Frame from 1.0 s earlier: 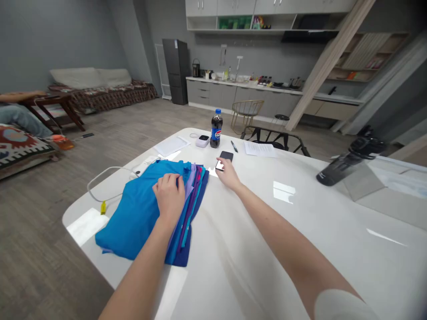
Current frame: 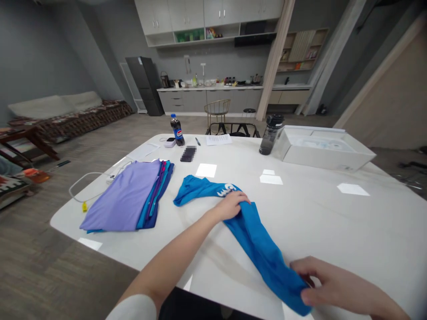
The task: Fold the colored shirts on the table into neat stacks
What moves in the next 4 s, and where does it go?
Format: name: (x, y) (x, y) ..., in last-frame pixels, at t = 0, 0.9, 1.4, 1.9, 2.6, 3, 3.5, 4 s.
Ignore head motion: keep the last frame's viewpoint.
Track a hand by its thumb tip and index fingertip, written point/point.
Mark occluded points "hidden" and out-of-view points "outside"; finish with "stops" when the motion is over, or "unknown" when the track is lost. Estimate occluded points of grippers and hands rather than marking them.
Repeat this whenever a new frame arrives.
bright blue T-shirt: (246, 218) (247, 216) (247, 211) (235, 203) (235, 204) (235, 203) stops
left hand: (237, 205)/(250, 204) (255, 178)/(250, 173) (218, 163)/(220, 166) (188, 168)/(187, 164) (214, 185)/(220, 177) (214, 190)/(220, 178) (202, 190)/(208, 177) (215, 176)/(213, 171)

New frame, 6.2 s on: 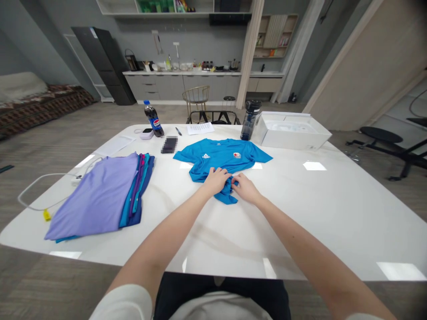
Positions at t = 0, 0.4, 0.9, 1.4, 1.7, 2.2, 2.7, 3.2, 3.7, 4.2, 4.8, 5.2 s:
bright blue T-shirt: (223, 165) (222, 174) (220, 181) (225, 196) (225, 195) (227, 197) (223, 194) (228, 187) (222, 184) (214, 189) (218, 189) (220, 190)
left hand: (225, 179)/(232, 177) (211, 193)/(213, 192) (201, 220)/(210, 218) (170, 243)/(178, 237) (189, 252)/(184, 248) (199, 226)/(198, 226) (186, 177)/(184, 174) (176, 158)/(177, 158) (158, 155)/(161, 151) (178, 153)/(175, 155) (185, 152)/(179, 148) (197, 142)/(195, 140)
right hand: (232, 184)/(232, 183) (238, 192)/(235, 184) (232, 220)/(230, 218) (287, 237)/(280, 231) (288, 247)/(278, 240) (282, 239)/(279, 239) (249, 190)/(252, 187) (183, 163)/(187, 162) (169, 168)/(162, 169) (219, 154)/(223, 154) (248, 149)/(250, 146) (243, 144)/(245, 143)

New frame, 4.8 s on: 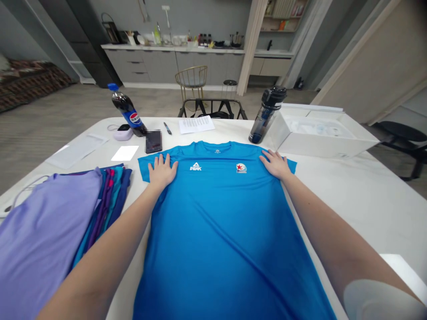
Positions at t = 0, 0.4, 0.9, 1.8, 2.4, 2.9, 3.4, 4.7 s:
bright blue T-shirt: (220, 213) (222, 214) (221, 203) (226, 225) (227, 251) (229, 249) (228, 252) (225, 224)
left hand: (175, 162)/(166, 155) (191, 147)/(188, 144) (194, 139)/(191, 135) (211, 226)/(213, 205) outside (203, 317)/(207, 279) (183, 269)/(181, 236) (189, 166)/(182, 156)
right hand: (260, 157)/(262, 152) (254, 150)/(255, 148) (238, 140)/(238, 140) (266, 196)/(267, 185) outside/(291, 303) outside/(277, 289) (274, 274)/(269, 242) (266, 163)/(269, 157)

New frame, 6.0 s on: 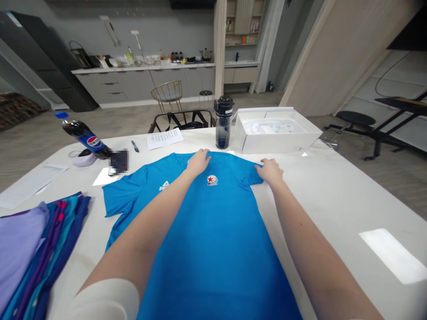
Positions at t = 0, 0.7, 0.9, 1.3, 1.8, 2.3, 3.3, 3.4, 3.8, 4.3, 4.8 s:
bright blue T-shirt: (197, 227) (198, 226) (201, 228) (186, 234) (180, 229) (180, 230) (170, 260) (168, 263) (157, 299) (146, 299) (139, 309)
left hand: (209, 157)/(209, 152) (216, 152)/(217, 152) (207, 147)/(208, 147) (181, 156)/(183, 164) (180, 177)/(179, 179) (173, 169)/(175, 161) (201, 223)/(206, 217) (204, 228)/(209, 222) (204, 229)/(212, 224) outside outside
right hand: (255, 163)/(260, 161) (260, 163)/(262, 168) (233, 148)/(240, 155) (199, 159)/(196, 159) (202, 154)/(202, 155) (201, 154)/(202, 148) (256, 307)/(263, 296) (271, 317)/(277, 317) outside outside outside

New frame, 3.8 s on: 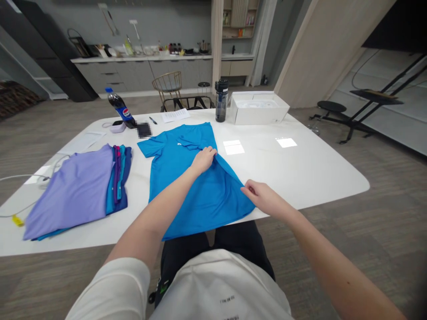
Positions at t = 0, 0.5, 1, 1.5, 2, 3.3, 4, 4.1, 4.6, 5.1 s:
bright blue T-shirt: (190, 176) (185, 175) (184, 175) (184, 175) (185, 174) (191, 167) (185, 163) (185, 159) (195, 166) (196, 162)
left hand: (212, 155)/(216, 155) (200, 197)/(208, 194) (201, 214)/(204, 212) (194, 218)/(197, 216) (204, 214)/(202, 214) (165, 135)/(162, 134) (145, 128)/(143, 134) (156, 114)/(155, 122) (185, 129)/(188, 128) (177, 122)/(178, 123)
right hand: (242, 187)/(249, 195) (215, 213)/(215, 210) (218, 227)/(222, 217) (234, 219)/(232, 220) (229, 216)/(232, 217) (205, 121)/(206, 122) (167, 128)/(167, 128) (171, 123)/(171, 123) (201, 131)/(207, 136) (203, 129)/(209, 132)

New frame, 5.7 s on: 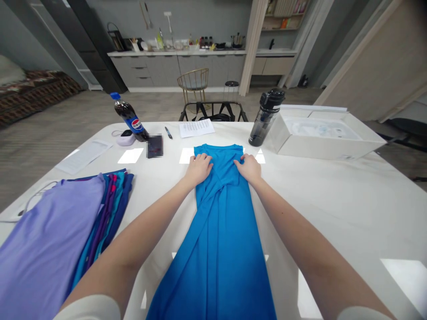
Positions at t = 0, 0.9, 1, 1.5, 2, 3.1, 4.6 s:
bright blue T-shirt: (219, 217) (221, 252) (221, 255) (219, 286) (224, 277) (227, 284) (222, 206)
left hand: (212, 164)/(212, 160) (185, 255)/(175, 256) (180, 272)/(168, 276) outside outside outside (204, 204)/(194, 212)
right hand: (236, 160)/(241, 160) (201, 230)/(192, 220) (194, 238)/(181, 230) (215, 270)/(210, 270) (236, 305)/(218, 296) outside (245, 205)/(252, 209)

